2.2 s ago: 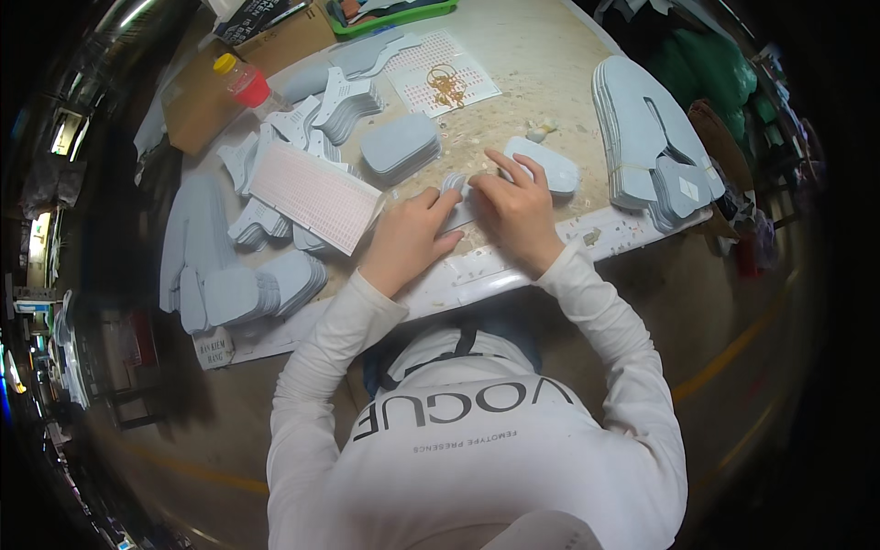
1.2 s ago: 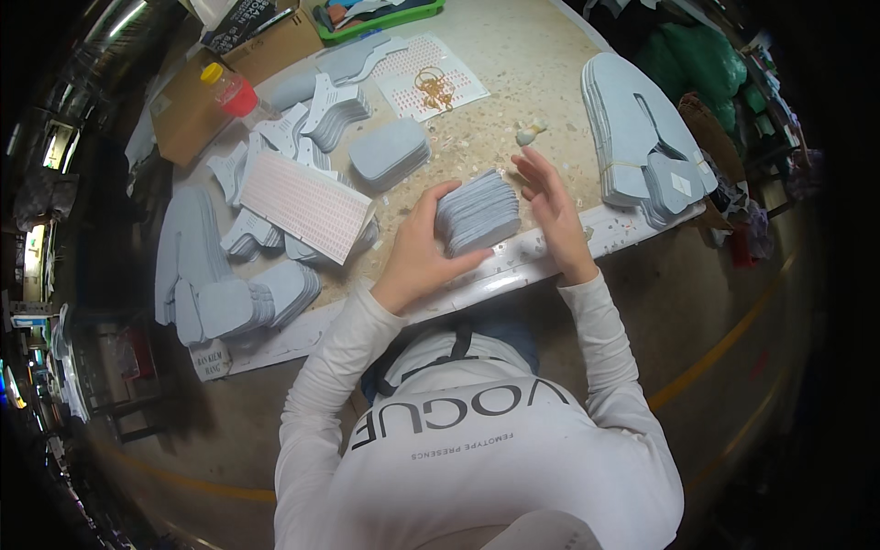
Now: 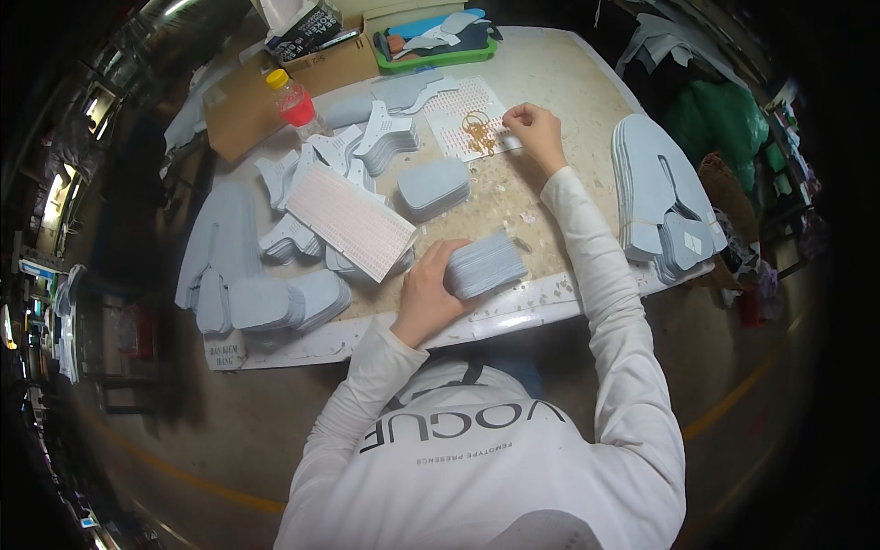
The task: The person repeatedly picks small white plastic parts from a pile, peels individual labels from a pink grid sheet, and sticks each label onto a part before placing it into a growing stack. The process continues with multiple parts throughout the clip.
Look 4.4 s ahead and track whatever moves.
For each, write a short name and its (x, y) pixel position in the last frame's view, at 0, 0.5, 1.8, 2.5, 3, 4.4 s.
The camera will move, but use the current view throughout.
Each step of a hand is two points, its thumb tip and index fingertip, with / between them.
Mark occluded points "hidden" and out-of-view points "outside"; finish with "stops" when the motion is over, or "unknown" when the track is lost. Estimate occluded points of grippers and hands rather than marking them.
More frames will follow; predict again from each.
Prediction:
stack of grey rounded fabric pieces: (485, 265) (476, 261) (473, 211) (509, 274) (563, 130) (569, 142)
yellow rubber band: (498, 129) (502, 120) (462, 224) (504, 279) (567, 127) hidden
left hand: (485, 294)/(464, 239) (442, 282)/(487, 260) (440, 217)/(469, 212) (500, 297)/(483, 256) (487, 271)/(491, 256) (414, 310)/(425, 307)
right hand: (503, 118)/(506, 118) (505, 110)/(504, 104) (598, 378)/(568, 326) (510, 315)/(517, 243) (580, 117)/(581, 127) (398, 224)/(391, 197)

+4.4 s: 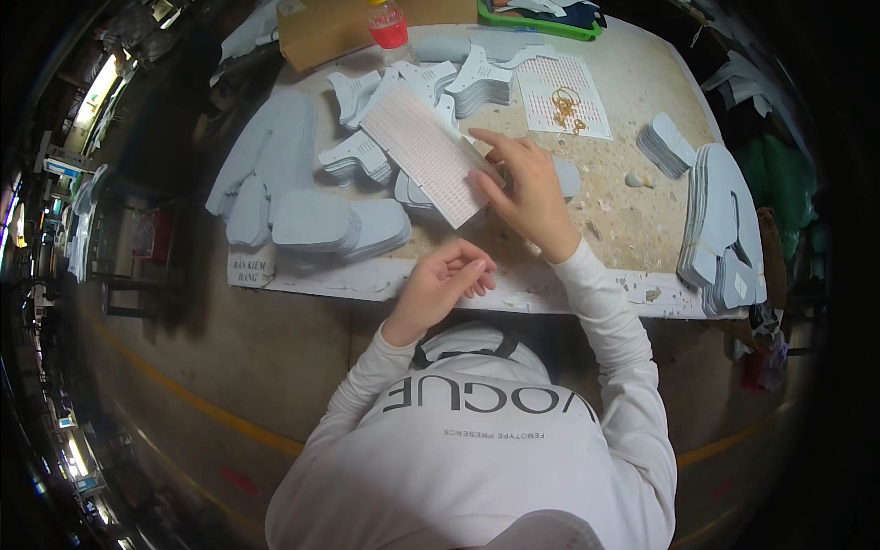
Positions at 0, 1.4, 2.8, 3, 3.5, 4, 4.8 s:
pink grid label sheet: (430, 154) (510, 289) (521, 291) (519, 290) (520, 292) (524, 285) (533, 256)
left hand: (476, 261)/(486, 260) (498, 256)/(496, 254) (507, 277)/(505, 258) (505, 273)/(506, 258) (501, 265)/(500, 259) (498, 257)/(496, 255) (501, 233)/(502, 209)
right hand: (483, 168)/(482, 139) (546, 260)/(551, 250) (527, 262)/(529, 212) (523, 265)/(520, 218) (536, 263)/(533, 214) (528, 260)/(525, 221) (576, 212)/(574, 188)

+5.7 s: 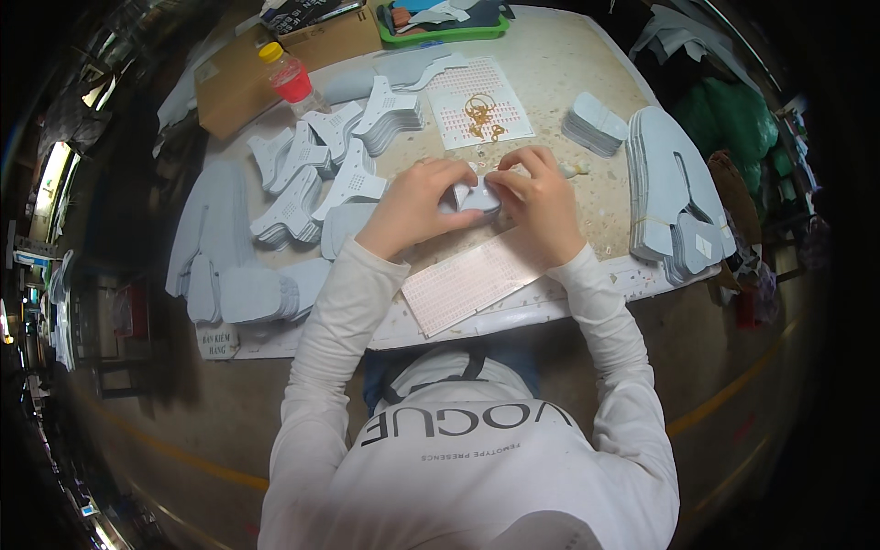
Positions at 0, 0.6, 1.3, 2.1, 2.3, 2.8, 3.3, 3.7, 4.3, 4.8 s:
pink grid label sheet: (478, 278) (478, 278) (478, 278) (478, 278) (478, 278) (478, 278) (478, 278) (481, 274) (459, 299) (458, 300)
left hand: (474, 214)/(469, 183) (478, 217)/(472, 183) (477, 221)/(474, 185) (474, 212)/(478, 181) (472, 215)/(477, 183) (469, 212)/(474, 183) (466, 234)/(462, 198) (424, 302)/(412, 277) (424, 285)/(425, 277) (413, 278)/(418, 267)
right hand: (499, 189)/(495, 181) (502, 183)/(487, 141) (499, 195)/(474, 144) (497, 198)/(466, 141) (500, 187)/(463, 136) (504, 181)/(480, 137) (501, 172)/(496, 149) (547, 181)/(550, 169) (466, 262)/(462, 252) (446, 275)/(443, 261)

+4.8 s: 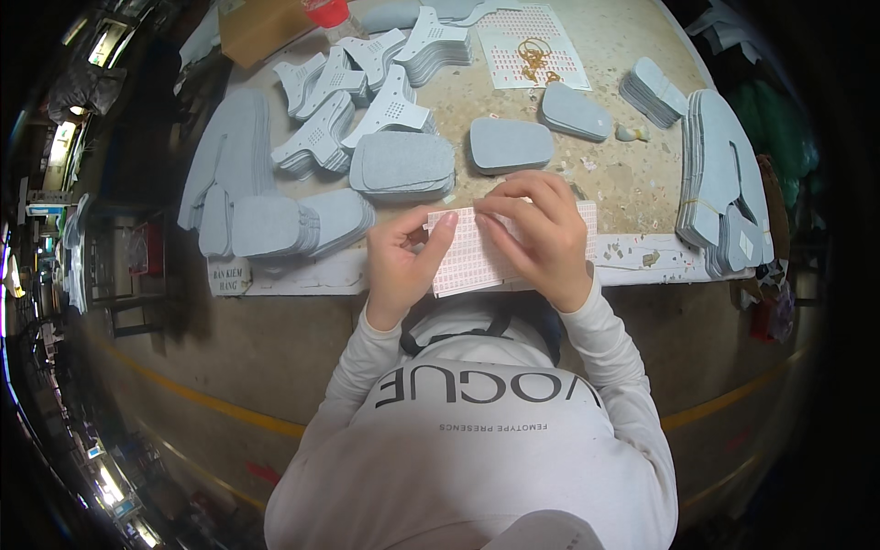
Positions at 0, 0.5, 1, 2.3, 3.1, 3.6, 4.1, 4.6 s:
pink grid label sheet: (495, 250) (492, 261) (492, 259) (521, 232) stops
left hand: (450, 220)/(456, 209) (454, 220)/(462, 214) (453, 219)/(461, 225) (525, 165)/(526, 120) (526, 167)/(528, 131) (522, 159)/(529, 131) stops
right hand: (487, 221)/(487, 205) (486, 225)/(475, 198) (484, 230)/(462, 189) (551, 133)/(555, 126) (551, 140)/(538, 94) (550, 138)/(545, 91) (557, 135)/(552, 89) (561, 139)/(554, 74)

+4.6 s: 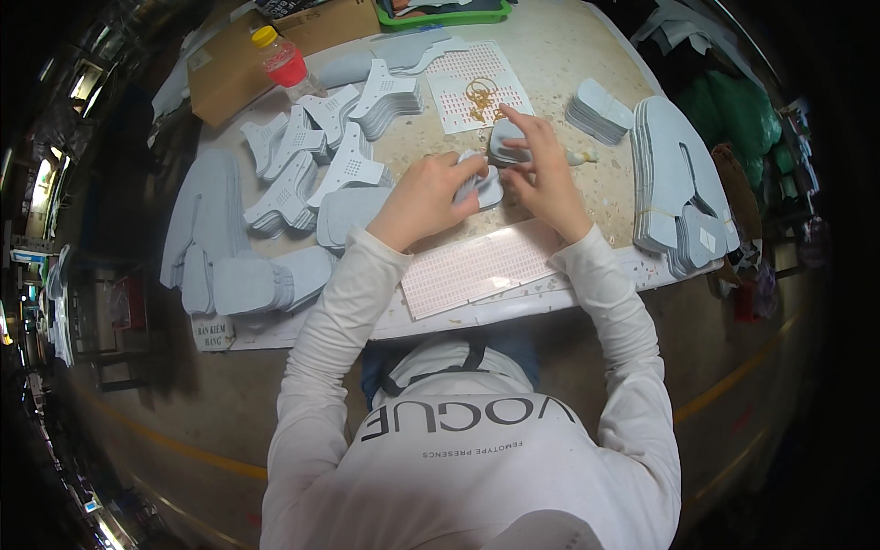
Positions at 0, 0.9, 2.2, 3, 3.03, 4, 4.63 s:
stack of grey rounded fabric pieces: (480, 184) (477, 184) (463, 191) (463, 191) (463, 191) (463, 191) (477, 197)
pink grid label sheet: (481, 268) (481, 268) (475, 284) (454, 283) (454, 283) (493, 274) (473, 284)
left hand: (478, 197)/(481, 173) (473, 202)/(481, 171) (419, 278)/(411, 251) (391, 292)/(385, 288) (383, 296)/(374, 292) (511, 235)/(500, 239) (479, 219)/(480, 180)
right hand: (512, 174)/(498, 114) (508, 163)/(494, 126) (438, 268)/(432, 256) (463, 249)/(463, 235) (480, 236)/(479, 222) (538, 235)/(534, 203) (494, 202)/(498, 195)

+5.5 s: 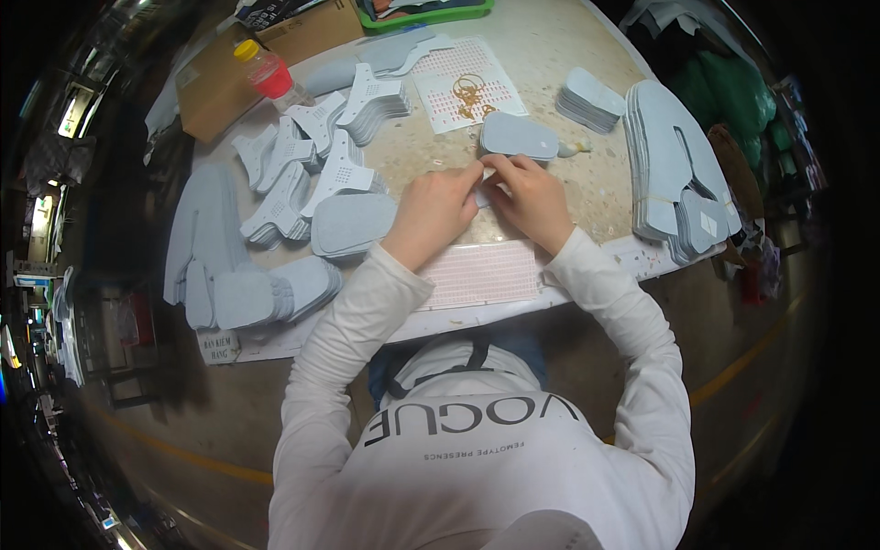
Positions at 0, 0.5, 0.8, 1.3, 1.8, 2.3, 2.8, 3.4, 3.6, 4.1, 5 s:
stack of grey rounded fabric pieces: (480, 194) (478, 186) (475, 189) (452, 133) (508, 162) (466, 162) (482, 165) (488, 172) (498, 169) (496, 170) (491, 254)
yellow rubber band: hidden hidden hidden hidden hidden hidden hidden (479, 89) (489, 82) (487, 104) (476, 213)
left hand: (473, 197)/(479, 175) (471, 196)/(470, 171) (469, 207)/(465, 180) (437, 133)/(441, 113) (513, 189)/(484, 119) (478, 189)/(450, 137) (473, 193)/(454, 149) (478, 199)/(461, 154) (493, 196)/(475, 149) (496, 196)/(471, 147) (487, 259)/(482, 209)
right hand: (492, 185)/(486, 168) (490, 184)/(489, 171) (526, 139)/(529, 123) (523, 163)/(523, 130) (526, 133)/(523, 101) (479, 169)/(464, 131) (488, 106)/(479, 95) (482, 93)/(485, 89) (488, 75)/(493, 71) (512, 127)/(497, 117) (482, 324)/(455, 192)

